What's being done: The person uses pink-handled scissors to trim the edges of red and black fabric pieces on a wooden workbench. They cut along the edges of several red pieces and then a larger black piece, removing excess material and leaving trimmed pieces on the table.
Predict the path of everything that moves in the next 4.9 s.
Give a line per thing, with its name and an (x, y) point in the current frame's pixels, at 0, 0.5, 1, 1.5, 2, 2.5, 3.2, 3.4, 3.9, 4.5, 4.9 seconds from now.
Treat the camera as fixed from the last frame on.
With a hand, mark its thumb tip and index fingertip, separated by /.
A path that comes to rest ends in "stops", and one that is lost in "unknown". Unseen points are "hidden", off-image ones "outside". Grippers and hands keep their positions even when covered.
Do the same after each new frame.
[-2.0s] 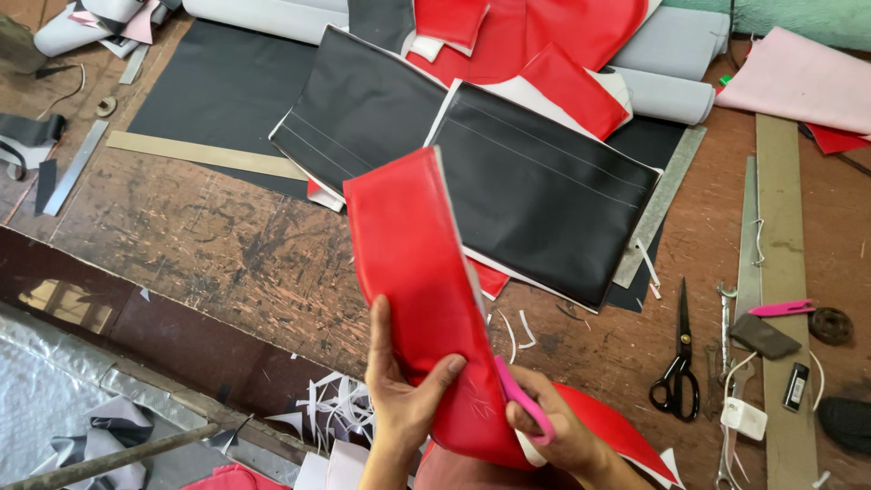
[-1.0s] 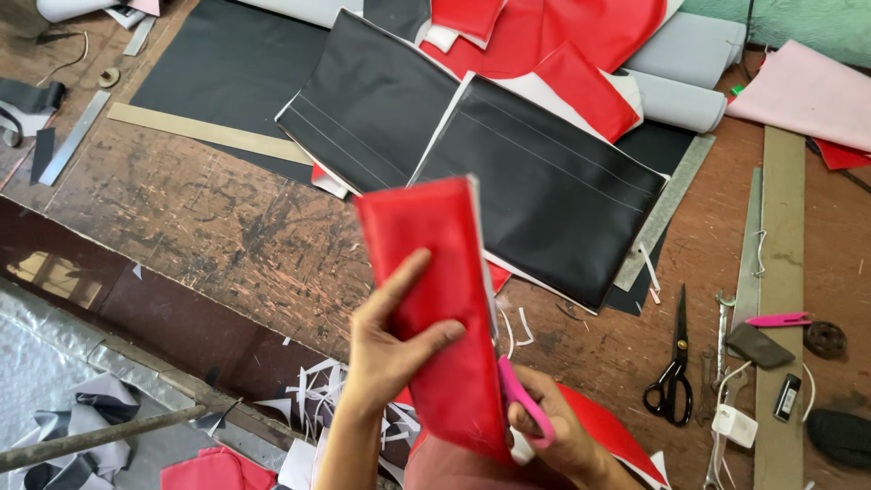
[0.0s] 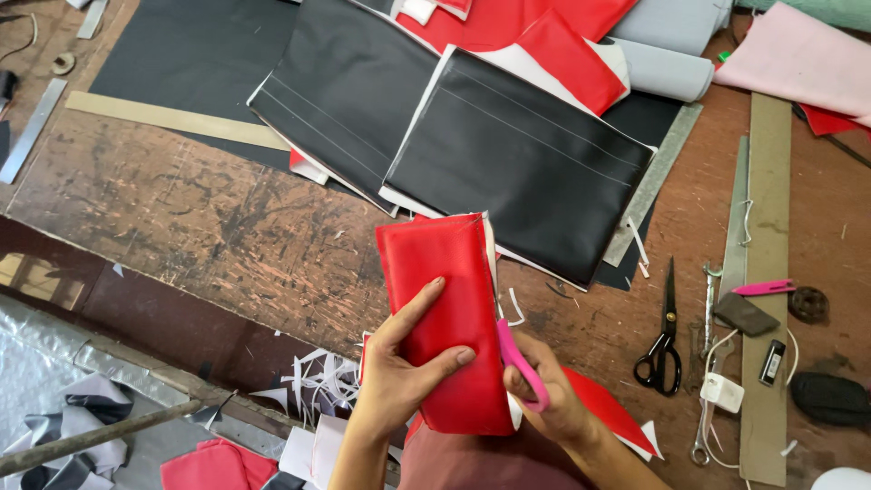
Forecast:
pink-handled scissors: (504, 327) (514, 308) (511, 301) (568, 284) (519, 292) (520, 315) (535, 341) (545, 355) (554, 405) (545, 429) (541, 437)
red fabric strip with white backing: (446, 327) (457, 338) (449, 345) (209, 447) outside outside stops
red fabric strip with white backing: (599, 406) (599, 406) (599, 406) (599, 406) (599, 406) (406, 379) (411, 291) (422, 291) (455, 337) (455, 365) (455, 367)
left hand: (469, 355)/(442, 281) (481, 362)/(457, 289) (455, 370)/(449, 301) (180, 415)/(139, 376) outside (393, 384)/(378, 380) (382, 310)/(363, 257) (398, 314)/(395, 270) (434, 351)/(467, 319) (432, 372)/(471, 345) (431, 376)/(474, 352)
right hand: (514, 373)/(475, 335) (518, 351)/(491, 322) (527, 355)/(492, 348) (581, 322)/(547, 319) (535, 329)/(521, 341) (525, 344)/(514, 348) (568, 389)/(520, 365) (579, 401)/(532, 382) (587, 444)/(546, 439) (578, 465)/(546, 466) (570, 484)/(545, 470)

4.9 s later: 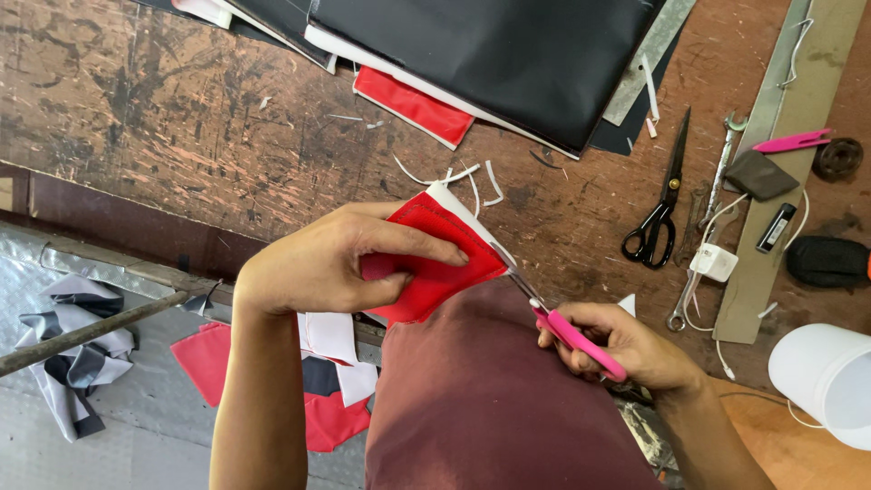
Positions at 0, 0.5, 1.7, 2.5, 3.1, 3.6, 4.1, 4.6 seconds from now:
pink-handled scissors: (543, 310) (542, 314) (540, 312) (531, 308) (524, 296) (571, 180) (716, 158) (826, 80)
red fabric strip with white backing: (433, 265) (439, 270) (441, 273) (444, 289) (452, 294) (485, 261) (498, 225) (532, 137)
left hand: (399, 287)/(457, 256) (400, 291)/(465, 264) (405, 291)/(471, 266) (406, 309)/(476, 289) (411, 318)/(481, 300) (468, 284)/(478, 163) (403, 300)/(381, 257) (387, 209)/(475, 198)
right hand: (570, 367)/(544, 339) (579, 369)/(543, 341) (572, 367)/(539, 344) (555, 362)/(534, 341) (543, 347)/(529, 331) (536, 238)/(536, 206) (635, 199)/(641, 176) (655, 199)/(657, 168)

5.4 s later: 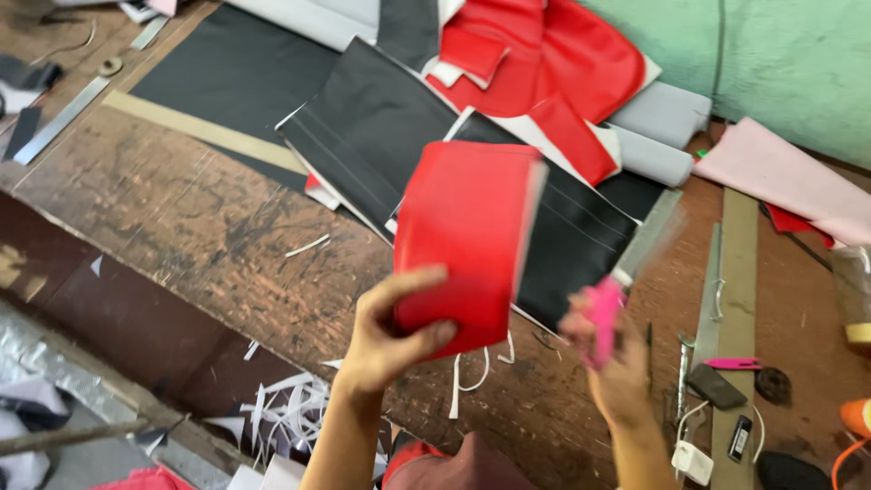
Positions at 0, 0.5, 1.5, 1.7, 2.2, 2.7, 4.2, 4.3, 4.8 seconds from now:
pink-handled scissors: (612, 289) (494, 358) (502, 346) (500, 348) (508, 339) (524, 332) (548, 289) (540, 309) (540, 342)
red fabric strip with white backing: (463, 245) (367, 254) (428, 279) (430, 289) (448, 306) (462, 318) (476, 381) (466, 380) (462, 343)
left hand: (452, 333)/(441, 271) (404, 300)/(325, 227) (447, 334)/(402, 264) (449, 339)/(403, 271) (463, 363)/(432, 297) (464, 382)/(445, 315) (445, 417)/(482, 304) (445, 390)/(468, 287) (458, 339)/(440, 302)
right hand: (593, 329)/(578, 309) (510, 409)/(465, 364) (512, 400)/(475, 354) (504, 397)/(467, 355) (510, 379)/(480, 351) (531, 383)/(491, 349) (534, 340)/(518, 313) (513, 356)/(516, 324) (493, 378)/(509, 354)

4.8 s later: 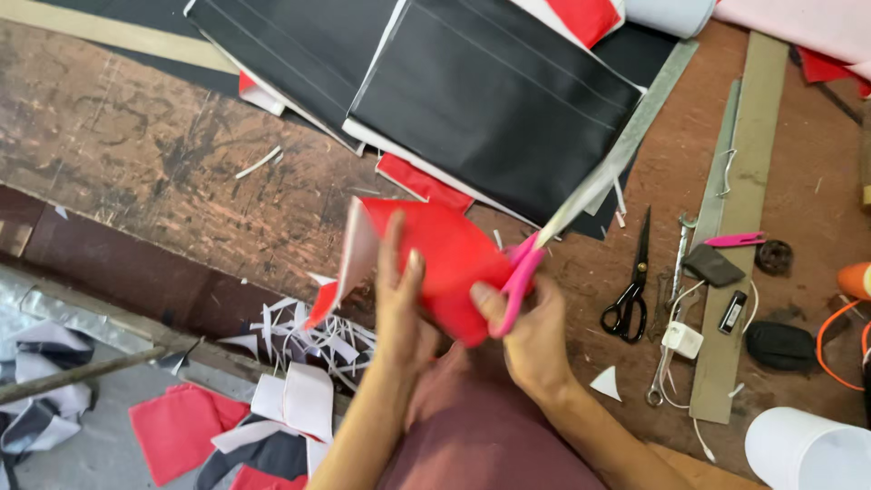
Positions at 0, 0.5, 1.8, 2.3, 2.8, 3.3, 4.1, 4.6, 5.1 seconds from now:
pink-handled scissors: (536, 245) (492, 340) (490, 346) (497, 329) (506, 332) (488, 346) (505, 326) (499, 322) (496, 323)
red fabric strip with white backing: (442, 259) (323, 204) (390, 247) (416, 260) (427, 267) (415, 268) (327, 130) (379, 197) (374, 196)
left hand: (435, 257)/(411, 212) (363, 246)/(248, 163) (428, 275)/(354, 203) (448, 294)/(388, 221) (455, 308)/(400, 235) (382, 291)/(351, 239) (389, 220)/(324, 150) (400, 234)/(334, 157) (403, 237)/(339, 160)
right hand: (482, 293)/(500, 262) (528, 390)/(487, 378) (513, 379)/(470, 371) (512, 368)/(484, 369) (527, 371)/(489, 375) (511, 395)/(481, 367) (516, 372)/(498, 341) (506, 370)/(486, 340) (501, 367)/(482, 346)

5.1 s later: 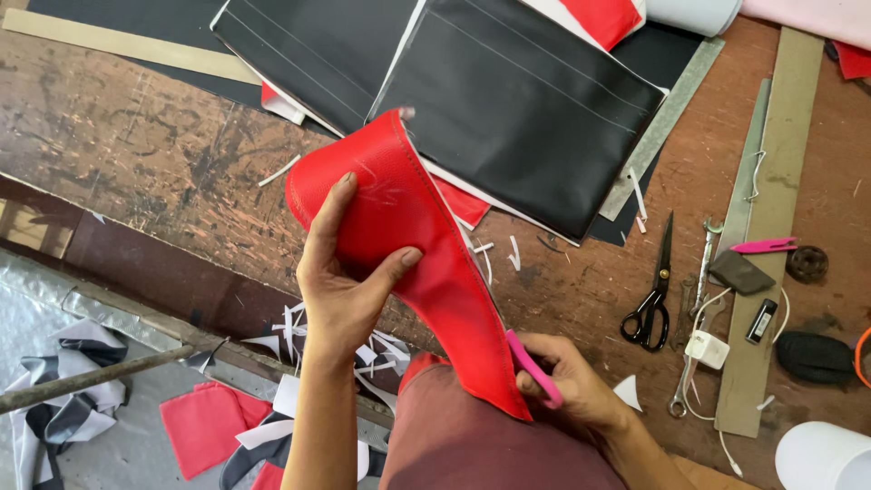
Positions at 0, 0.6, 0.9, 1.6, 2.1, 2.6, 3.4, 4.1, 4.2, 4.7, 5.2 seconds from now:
pink-handled scissors: (510, 333) (510, 323) (509, 321) (507, 315) (500, 326) (507, 307) (511, 304) (507, 303) (508, 303) (508, 295) (511, 296)
red fabric strip with white backing: (388, 211) (414, 231) (416, 234) (427, 250) (406, 235) (343, 101) (359, 124) (368, 122) (374, 138) (397, 164) (420, 184)
left hand: (417, 251)/(353, 176) (433, 270)/(380, 190) (441, 277)/(391, 199) (446, 290)/(396, 208) (260, 185)/(366, 142) (398, 175)/(295, 72) (415, 204)/(328, 127) (421, 216)/(342, 153) (427, 223)/(355, 158) (440, 240)/(377, 172) (452, 255)/(400, 185)
right hand: (516, 379)/(496, 356) (521, 372)/(493, 348) (520, 371)/(492, 354) (516, 368)/(484, 335) (507, 375)/(484, 345) (503, 358)/(488, 332) (517, 358)/(487, 325) (507, 352)/(484, 329) (510, 351)/(487, 328) (517, 348)/(488, 324) (520, 345)/(482, 319)

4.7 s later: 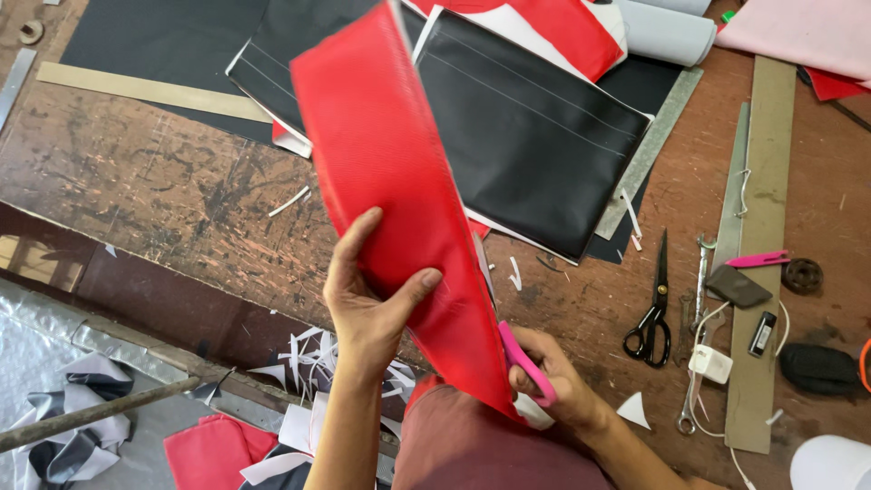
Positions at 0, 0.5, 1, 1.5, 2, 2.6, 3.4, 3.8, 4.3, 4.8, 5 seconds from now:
pink-handled scissors: (502, 324) (505, 324) (513, 314) (509, 324) (517, 323) (543, 298) (538, 281) (558, 234) (630, 262) (527, 318) (514, 353)
red fabric strip with white backing: (395, 204) (416, 221) (433, 231) (443, 223) (451, 244) (482, 272) (477, 299) (485, 362) (491, 291) (451, 302) (401, 272)
left hand: (436, 272)/(377, 212) (447, 285)/(398, 223) (458, 299)/(414, 242) (447, 282)/(402, 211) (468, 310)/(433, 241) (487, 352)/(469, 287) (477, 372)/(471, 312) (421, 414)/(453, 397) (455, 346)/(437, 279) (446, 313)/(429, 249) (406, 296)/(364, 231)
right hand: (514, 374)/(485, 354) (516, 370)/(479, 349) (524, 367)/(490, 337) (508, 370)/(485, 344) (513, 359)/(491, 334) (551, 349)/(506, 301) (540, 321)/(512, 320) (561, 290)/(531, 264) (548, 298)/(568, 281) (502, 372)/(496, 340) (542, 407)/(500, 394)

